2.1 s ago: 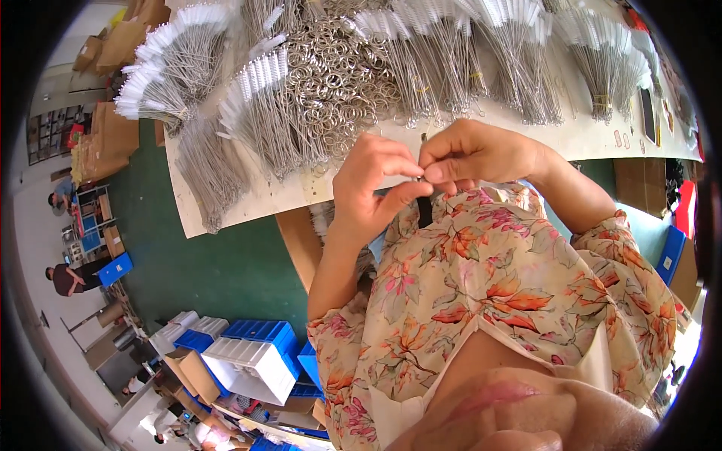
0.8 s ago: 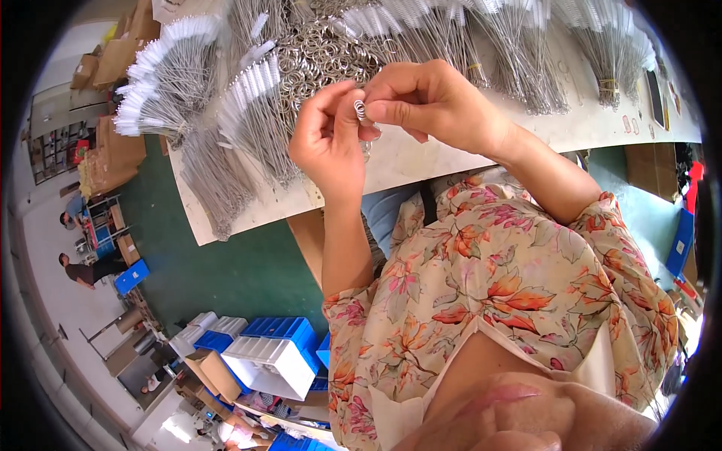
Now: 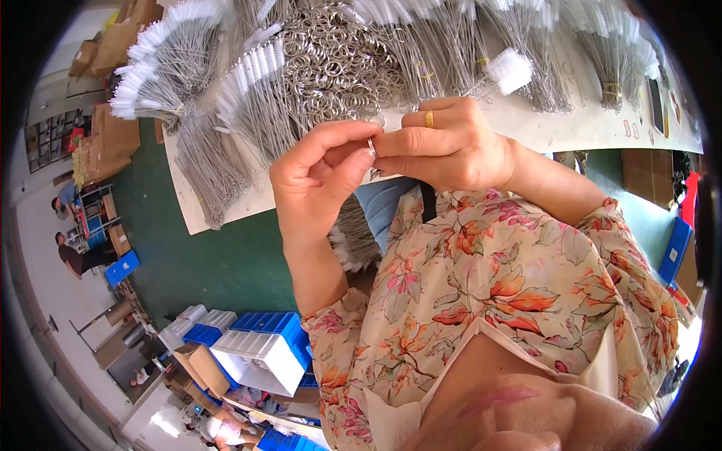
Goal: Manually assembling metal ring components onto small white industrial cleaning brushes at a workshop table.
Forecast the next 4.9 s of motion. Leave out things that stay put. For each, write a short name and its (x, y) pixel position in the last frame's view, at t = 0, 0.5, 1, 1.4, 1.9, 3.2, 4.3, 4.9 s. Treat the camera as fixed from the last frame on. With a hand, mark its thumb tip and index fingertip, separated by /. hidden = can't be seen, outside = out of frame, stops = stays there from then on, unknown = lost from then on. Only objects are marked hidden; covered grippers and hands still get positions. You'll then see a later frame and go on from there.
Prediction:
bunch of white wire brushes: (479, 90) (365, 120) (365, 132) (407, 140) (408, 141) (386, 135) (376, 145) (464, 140)
metal key ring: (371, 149) (360, 129) (356, 134) (365, 138) (371, 136) (369, 136) (367, 139) (409, 164)
left hand: (366, 156)/(367, 131) (356, 139)/(330, 110) (356, 144)/(339, 113) (359, 144)/(348, 115) (375, 144)/(359, 117) (372, 141)/(361, 115) (367, 148)/(355, 119) (194, 159)/(189, 165)
right hand: (402, 165)/(394, 160) (376, 111)/(369, 120) (371, 132)/(372, 133) (384, 133)/(381, 142) (392, 134)/(387, 143) (391, 138)/(392, 144) (397, 146)/(397, 143) (427, 162)/(419, 159)

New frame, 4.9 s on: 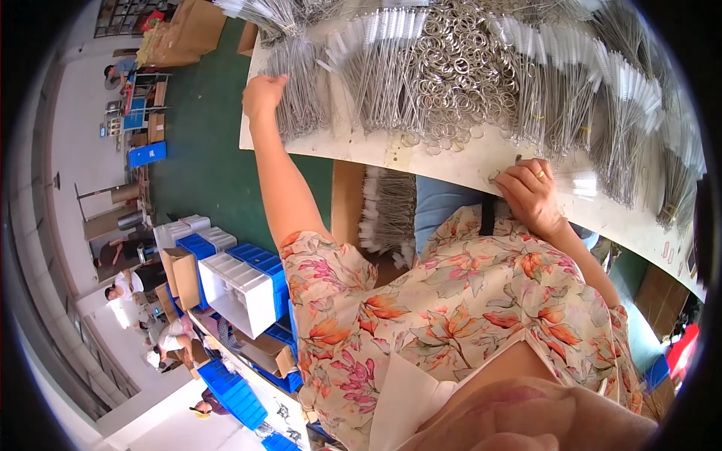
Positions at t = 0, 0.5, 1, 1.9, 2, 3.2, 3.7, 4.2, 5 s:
bunch of white wire brushes: (553, 182) (557, 183) (581, 188) stops
second bunch of white wire brushes: hidden (248, 49) (328, 54) (407, 96) (419, 91) (537, 50) (546, 53) stops
left hand: (284, 75)/(276, 78) (281, 57)/(283, 62) (336, 54)/(332, 63) (418, 108)/(450, 103) (437, 104)/(465, 102) (558, 80)/(557, 82) (557, 64)/(551, 69) (564, 83)/(547, 74) (563, 85)/(544, 71)
right hand: (507, 183)/(505, 177) (506, 184)/(506, 179) (568, 118)/(571, 111) (672, 114)/(665, 104) (661, 110)/(655, 102) (585, 126)/(596, 121) (586, 113)/(597, 107) (593, 111)/(593, 106) (587, 103)/(597, 107)

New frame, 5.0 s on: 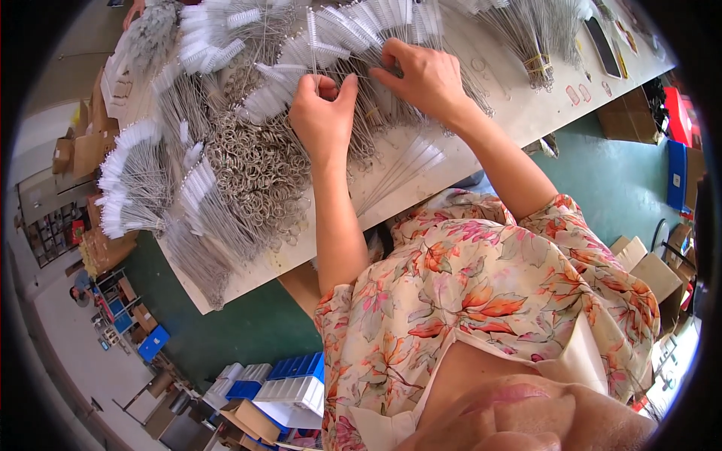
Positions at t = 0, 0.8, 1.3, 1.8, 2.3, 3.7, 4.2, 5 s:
second bunch of white wire brushes: (315, 70) (306, 82) (301, 81) (294, 83) (246, 96) (261, 209) (250, 214) (290, 90)
left hand: (352, 79)/(328, 86) (338, 78)/(316, 93) (328, 85)/(302, 89) (327, 89)/(302, 89) (277, 96)/(280, 93) (275, 217)/(295, 204) (263, 221)/(279, 211) (335, 112)/(335, 92)
right hand: (381, 70)/(393, 61) (392, 64)/(380, 62) (404, 59)/(397, 54) (412, 55)/(407, 49) (394, 57)/(393, 51) (458, 31)/(465, 29) (578, 2)/(578, 5) (402, 14)/(382, 28)

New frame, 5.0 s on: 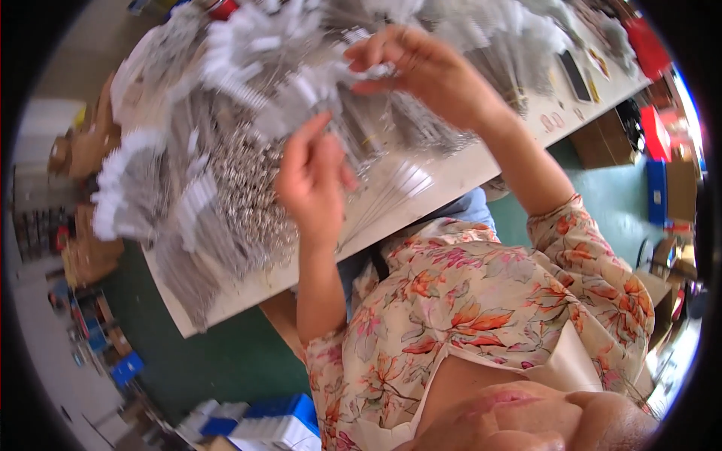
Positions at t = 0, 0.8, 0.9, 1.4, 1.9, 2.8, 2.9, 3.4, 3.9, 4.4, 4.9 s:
bunch of white wire brushes: (386, 200) (386, 200) (386, 200) (386, 200) (386, 200) (303, 218) (298, 214) (293, 211) (300, 198) stops
metal key ring: (340, 246) (340, 246) (339, 245) (337, 242) (335, 239) (270, 228) (266, 222) (232, 206) (238, 192) stops
second bunch of white wire brushes: (284, 116) (330, 184) (334, 205) (397, 227) (441, 188) (262, 212) (258, 206) (283, 204) (284, 188) (274, 190) (277, 192)
left hand: (324, 140)/(325, 121) (349, 199)/(260, 154) (382, 222)/(310, 137) (392, 233)/(376, 217) (337, 242)/(334, 245) (273, 230)/(239, 208) (266, 223)/(234, 200) (237, 213)/(216, 176) (241, 204)/(220, 171) stops
right hand: (389, 48)/(371, 61) (343, 166)/(341, 180) (339, 197)/(343, 205) (404, 215)/(411, 221) (406, 211)/(403, 207) (273, 209)/(267, 215) (268, 207)/(262, 211) (266, 203)/(268, 203) (256, 168)/(255, 168) (256, 175)/(252, 168) (262, 181)/(257, 177)

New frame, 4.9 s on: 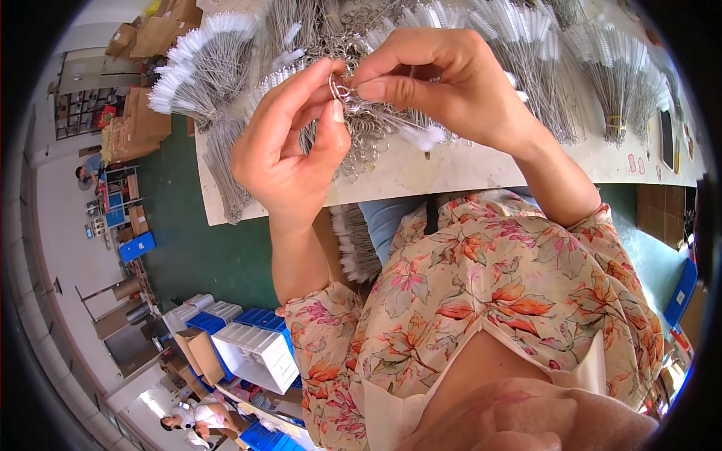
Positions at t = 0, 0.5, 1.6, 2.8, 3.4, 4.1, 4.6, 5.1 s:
bunch of white wire brushes: (393, 121) (375, 129) (285, 234) hidden hidden hidden hidden hidden
metal key ring: (336, 88) (327, 98) (258, 223) hidden hidden hidden hidden hidden
second bunch of white wire brushes: (378, 104) (380, 116) (273, 257) hidden hidden hidden hidden hidden
thin white wire brush: hidden hidden hidden hidden hidden (211, 65) (150, 91) (150, 149)
left hand: (335, 104)/(320, 62) (304, 90)/(313, 78) (238, 223)/(252, 219) (307, 234)/(316, 225) (171, 69)/(164, 75) (211, 51)/(209, 63) (148, 83)/(157, 83) (161, 156)/(170, 156)
right hand: (367, 87)/(362, 82) (365, 105)/(359, 106) (348, 181)/(346, 175) (408, 194)/(407, 192) (487, 96)/(487, 94) outside outside outside

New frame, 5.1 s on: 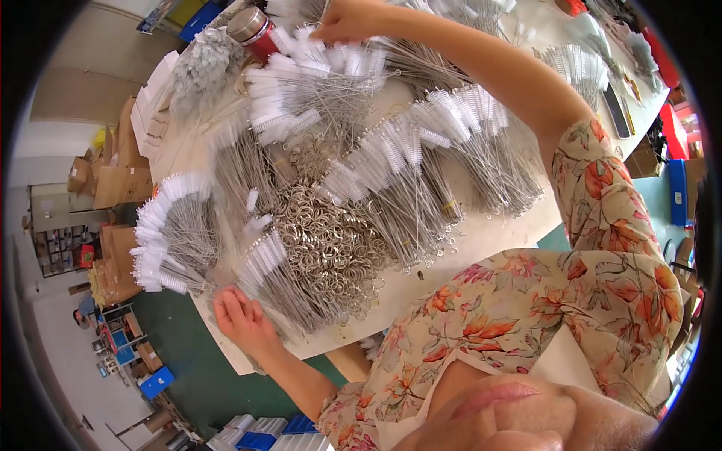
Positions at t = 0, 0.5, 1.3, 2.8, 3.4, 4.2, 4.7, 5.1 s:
thin white wire brush: (212, 291) (221, 310) (238, 332) (258, 344) (264, 347) (267, 343) (268, 345) (271, 336)
thick white wire brush: (307, 36) (303, 47) (346, 123) (315, 100) (318, 71) (426, 37) (477, 30) outside
left hand: (224, 295)/(231, 294) (248, 313)/(255, 312) (262, 334)/(268, 328) (280, 345)/(285, 338) (286, 346)/(292, 342) (289, 347)/(289, 335) (286, 350)/(289, 336) (289, 343)/(294, 329)
right hand: (320, 49)/(336, 48) (312, 47)/(329, 51) (357, 113)/(353, 111) (299, 73)/(304, 75) (346, 86)/(344, 77) outside (473, 22)/(480, 21) outside

